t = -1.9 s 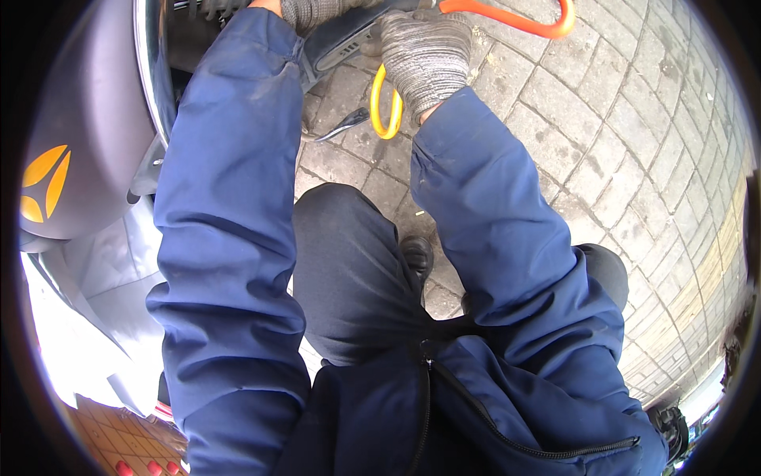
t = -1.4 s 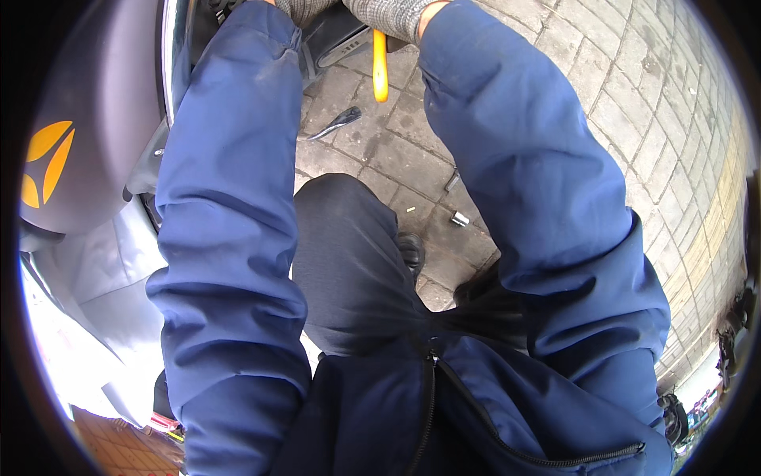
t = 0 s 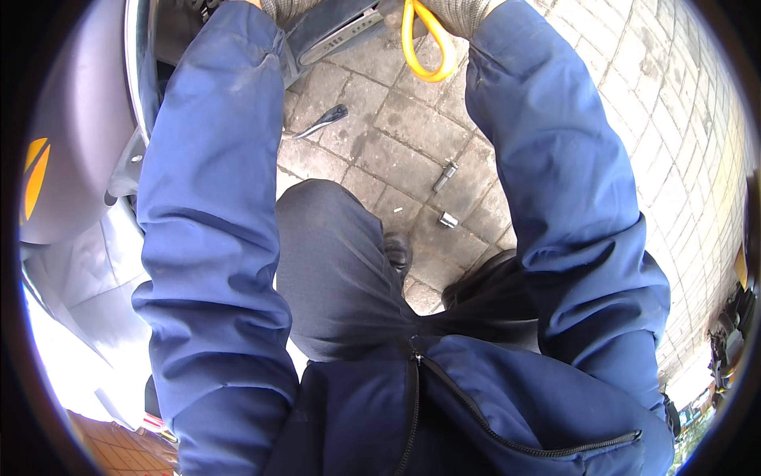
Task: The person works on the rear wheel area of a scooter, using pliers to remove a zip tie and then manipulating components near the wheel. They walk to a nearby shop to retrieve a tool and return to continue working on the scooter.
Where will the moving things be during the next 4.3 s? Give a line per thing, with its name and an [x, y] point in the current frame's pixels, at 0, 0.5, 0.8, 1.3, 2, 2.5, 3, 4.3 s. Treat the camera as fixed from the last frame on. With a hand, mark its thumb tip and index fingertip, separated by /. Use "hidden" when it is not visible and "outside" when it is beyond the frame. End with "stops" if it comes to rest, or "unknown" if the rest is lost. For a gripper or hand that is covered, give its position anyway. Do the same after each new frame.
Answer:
scissors with orange and yellow handles: [426, 38] [414, 73] [427, 66] [483, 37] [408, 51] [434, 65] [437, 63] [443, 64]
grey oblong plastic cover plate with lettering: hidden hidden hidden hidden hidden [379, 77] [329, 110] [333, 116]
left hand: outside outside outside outside [378, 13]/[377, 6] [364, 72]/[359, 62] [311, 71]/[340, 60] [294, 53]/[350, 58]
right hand: outside [389, 5]/[405, 4] outside [457, 19]/[454, 15] [386, 38]/[368, 40] [412, 56]/[404, 54] [413, 57]/[407, 57] [419, 57]/[413, 57]

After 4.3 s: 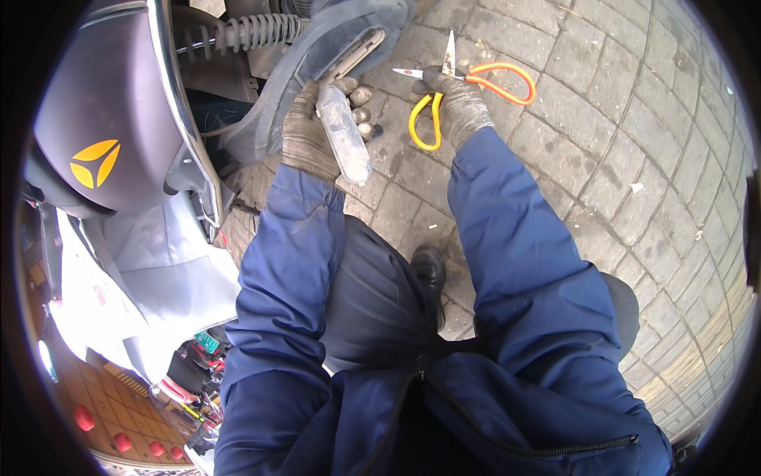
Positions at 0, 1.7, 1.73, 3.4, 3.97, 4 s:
scissors with orange and yellow handles: [454, 80] [529, 116] [528, 115] [573, 179] hidden hidden
left hand: [307, 83]/[352, 83] [312, 179]/[297, 174] [319, 177]/[304, 171] [335, 72]/[302, 53] [489, 400]/[510, 347] outside/[524, 460]
right hand: [429, 75]/[426, 76] [511, 107]/[507, 110] [510, 107]/[507, 110] [542, 165]/[541, 170] unknown

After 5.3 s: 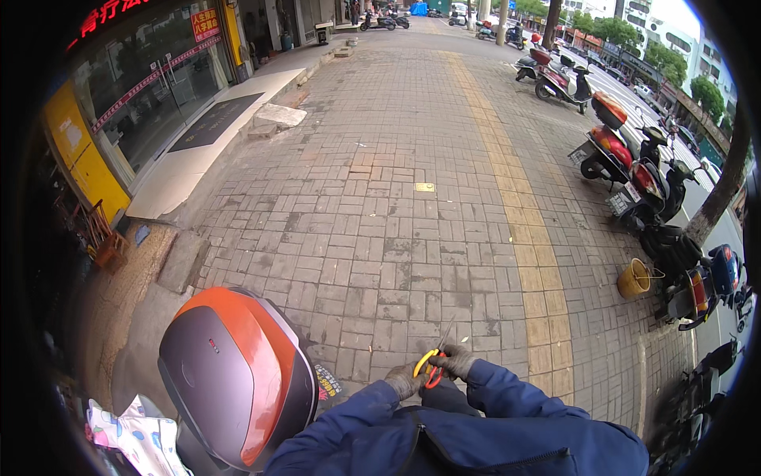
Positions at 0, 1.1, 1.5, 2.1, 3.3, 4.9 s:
scissors with orange and yellow handles: [433, 362] [406, 213] [348, 212] [188, 237] [92, 280] [70, 247]
left hand: [425, 378]/[420, 371] [345, 222]/[342, 227] [276, 235]/[274, 238] [233, 341]/[237, 340] [107, 336]/[107, 336] [61, 299]/[60, 299]
right hand: [430, 359]/[432, 357] [401, 199]/[408, 204] [342, 206]/[350, 206] [184, 234]/[186, 233] [91, 279]/[92, 277] [70, 245]/[71, 245]

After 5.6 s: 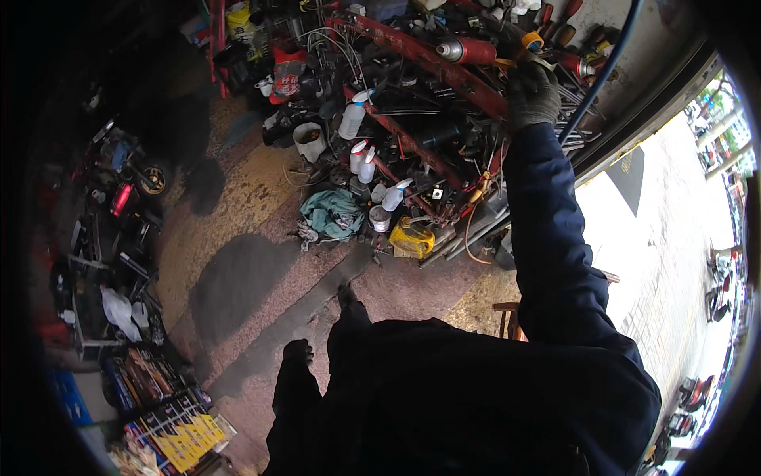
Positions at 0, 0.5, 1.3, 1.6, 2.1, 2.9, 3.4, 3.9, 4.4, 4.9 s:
scissors with orange and yellow handles: [514, 65] [497, 77] [495, 75] [495, 75] [495, 75] hidden hidden hidden hidden hidden
small thin metal tool: hidden hidden hidden [465, 227] [407, 374] hidden hidden hidden hidden hidden
left hand: [306, 343]/[303, 348] [267, 259]/[263, 263] [310, 221]/[311, 222] [316, 189]/[315, 191] [382, 203]/[378, 205] [482, 352]/[477, 348] [545, 374]/[542, 369] [572, 377]/[568, 376] [628, 382]/[625, 381] [640, 384]/[639, 383]
right hand: [509, 72]/[522, 63] [496, 100]/[494, 80] [545, 139]/[544, 125] [466, 217]/[476, 203] [406, 368]/[412, 371] [358, 455]/[351, 454] [437, 469]/[431, 466] [553, 470]/[549, 470] [564, 466]/[558, 466] [617, 456]/[613, 457]

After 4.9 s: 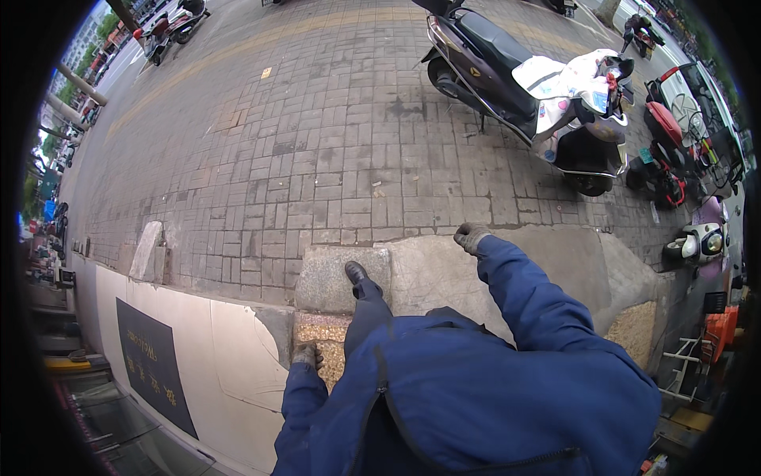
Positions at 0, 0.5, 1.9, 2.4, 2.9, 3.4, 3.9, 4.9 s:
left hand: [312, 343]/[314, 344] [272, 177]/[272, 182] [396, 53]/[396, 56] [432, 75]/[432, 79] [442, 79]/[442, 83] stops
right hand: [456, 238]/[459, 237] [429, 194]/[431, 199] [412, 82]/[412, 86] [425, 91]/[425, 93] [440, 91]/[439, 90] [441, 93]/[440, 91] stops

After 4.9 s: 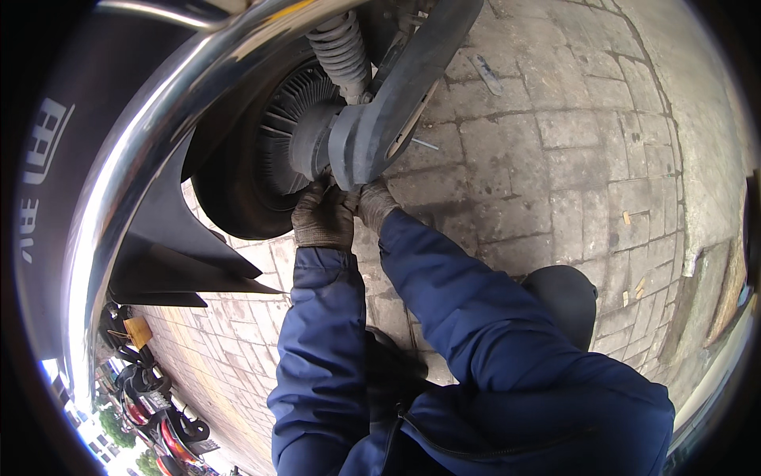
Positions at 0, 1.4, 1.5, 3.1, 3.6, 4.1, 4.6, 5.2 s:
right hand: [365, 161]/[352, 164] [337, 175]/[330, 182] [338, 175]/[334, 181] [359, 178]/[356, 177] [359, 178]/[356, 178] [360, 177]/[353, 181] [350, 180]/[342, 185] [351, 180]/[346, 185]

